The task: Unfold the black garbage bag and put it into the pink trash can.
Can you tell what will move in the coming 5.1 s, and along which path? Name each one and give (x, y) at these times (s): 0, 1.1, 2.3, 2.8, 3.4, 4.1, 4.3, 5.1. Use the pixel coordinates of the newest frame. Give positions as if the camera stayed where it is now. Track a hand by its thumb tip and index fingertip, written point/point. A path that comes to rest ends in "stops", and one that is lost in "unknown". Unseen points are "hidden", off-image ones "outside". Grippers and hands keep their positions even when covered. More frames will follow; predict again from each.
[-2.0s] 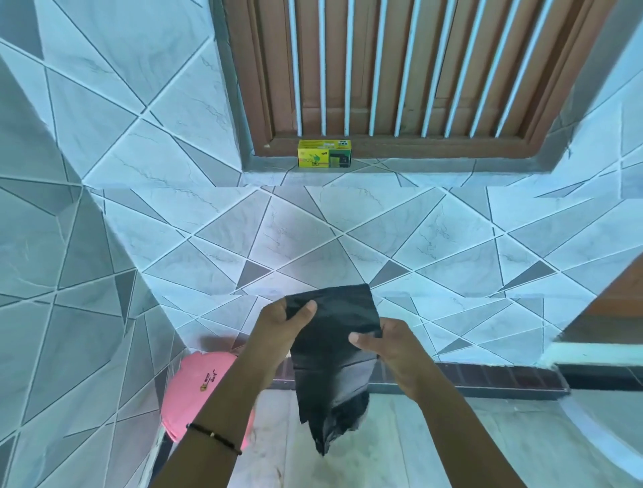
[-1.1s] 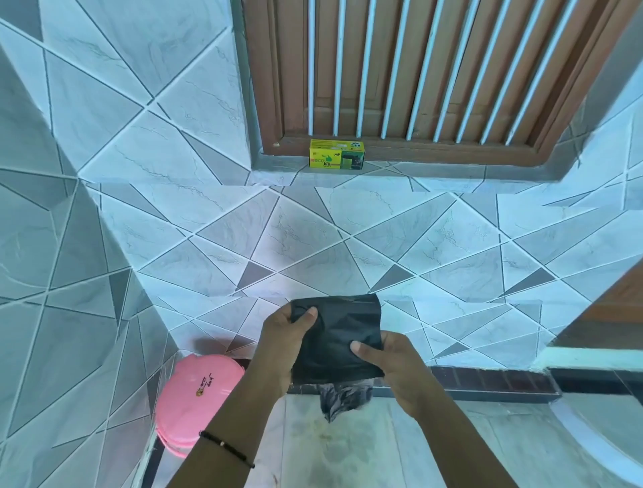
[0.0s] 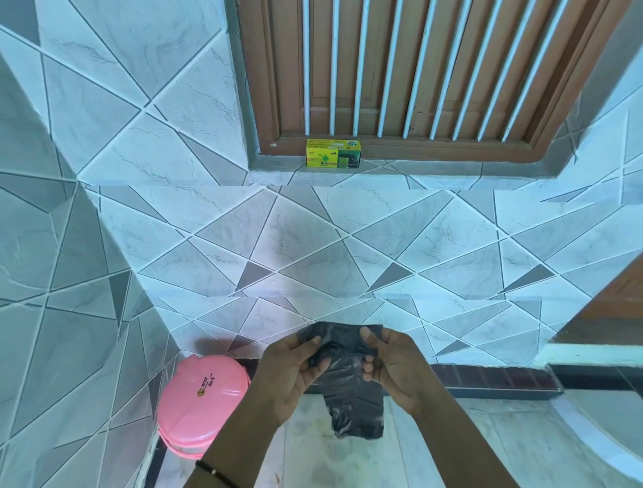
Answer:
black garbage bag: (347, 372) (321, 352) (346, 356) (358, 348) (331, 378) (348, 379) (359, 397) (320, 328)
left hand: (321, 339)/(327, 334) (263, 351)/(261, 335) (297, 340)/(290, 337) (350, 344)/(342, 357) (327, 333)/(315, 346) (330, 342)/(322, 310) (366, 345)/(351, 321) (227, 301)/(240, 293)
right hand: (357, 331)/(350, 338) (379, 322)/(370, 329) (392, 306)/(380, 304) (386, 290)/(368, 301) (365, 329)/(364, 336) (365, 313)/(357, 317) (359, 307)/(354, 313) (386, 344)/(377, 350)

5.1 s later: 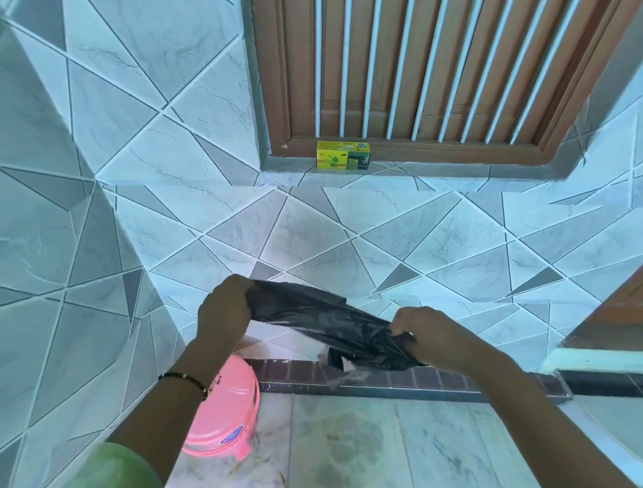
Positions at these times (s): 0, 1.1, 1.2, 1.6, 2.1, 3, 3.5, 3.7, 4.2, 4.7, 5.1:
black garbage bag: (332, 324) (320, 298) (316, 295) (333, 326) (330, 336) (337, 211) (337, 339) (337, 361) (333, 385) (272, 408) (207, 377)
left hand: (241, 296)/(253, 290) (263, 289)/(246, 279) (271, 295)/(244, 280) (217, 335)/(231, 318) (257, 334)/(258, 310) (239, 238)/(233, 208) (242, 300)/(231, 259) (233, 349)/(231, 310) (222, 396)/(217, 343) (158, 430)/(154, 380) (92, 410)/(96, 358)
right hand: (396, 340)/(388, 346) (431, 309)/(414, 279) (429, 309)/(408, 288) (461, 339)/(435, 328) (392, 307)/(380, 300) (448, 246)/(435, 224) (437, 280)/(427, 260) (435, 339)/(410, 321) (439, 372)/(416, 341) (369, 357)/(349, 333) (307, 331)/(288, 308)

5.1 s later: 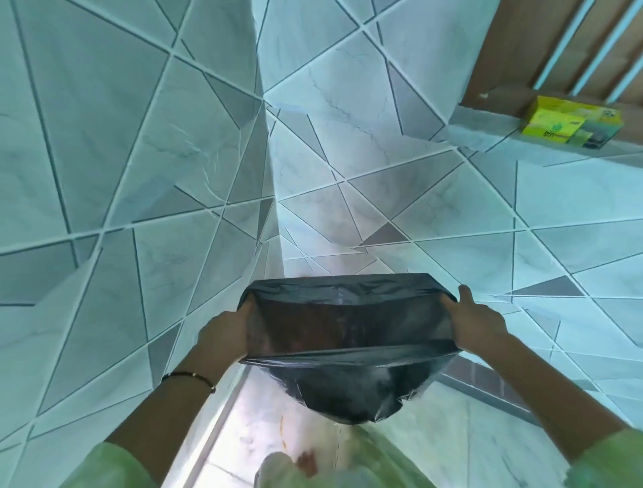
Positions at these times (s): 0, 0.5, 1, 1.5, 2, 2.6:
black garbage bag: (348, 340) (321, 315) (311, 302) (314, 304) (307, 300) (292, 314)
left hand: (247, 332)/(252, 285) (225, 313)/(224, 267) (218, 296)/(224, 254) (231, 305)/(233, 285) (258, 321)/(253, 300) (280, 337)/(278, 317)
right hand: (462, 331)/(440, 296) (425, 298)/(403, 278) (413, 285)/(392, 285) (393, 302)/(384, 271) (365, 301)/(347, 272) (321, 330)/(298, 309)

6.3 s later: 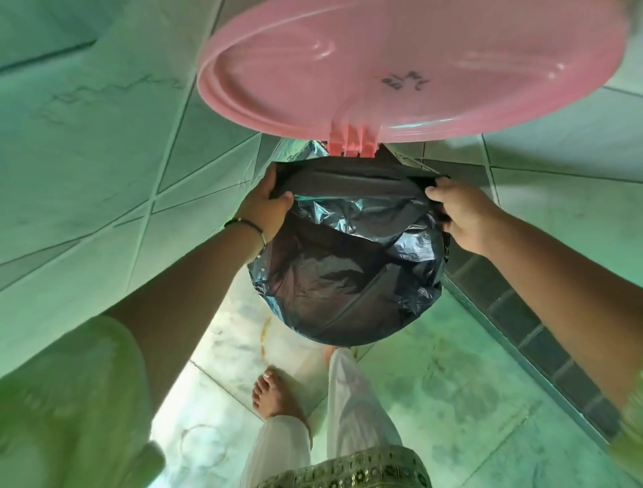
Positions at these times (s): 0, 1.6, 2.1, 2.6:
black garbage bag: (350, 247) (344, 261) hidden hidden
pink trash can lid: (407, 65) (403, 61) (354, 257) (347, 252)
left hand: (288, 192)/(273, 169) (157, 92)/(205, 81) unknown
right hand: (424, 191)/(414, 186) (596, 110)/(564, 91) (471, 276)/(473, 253) (412, 282)/(415, 274)

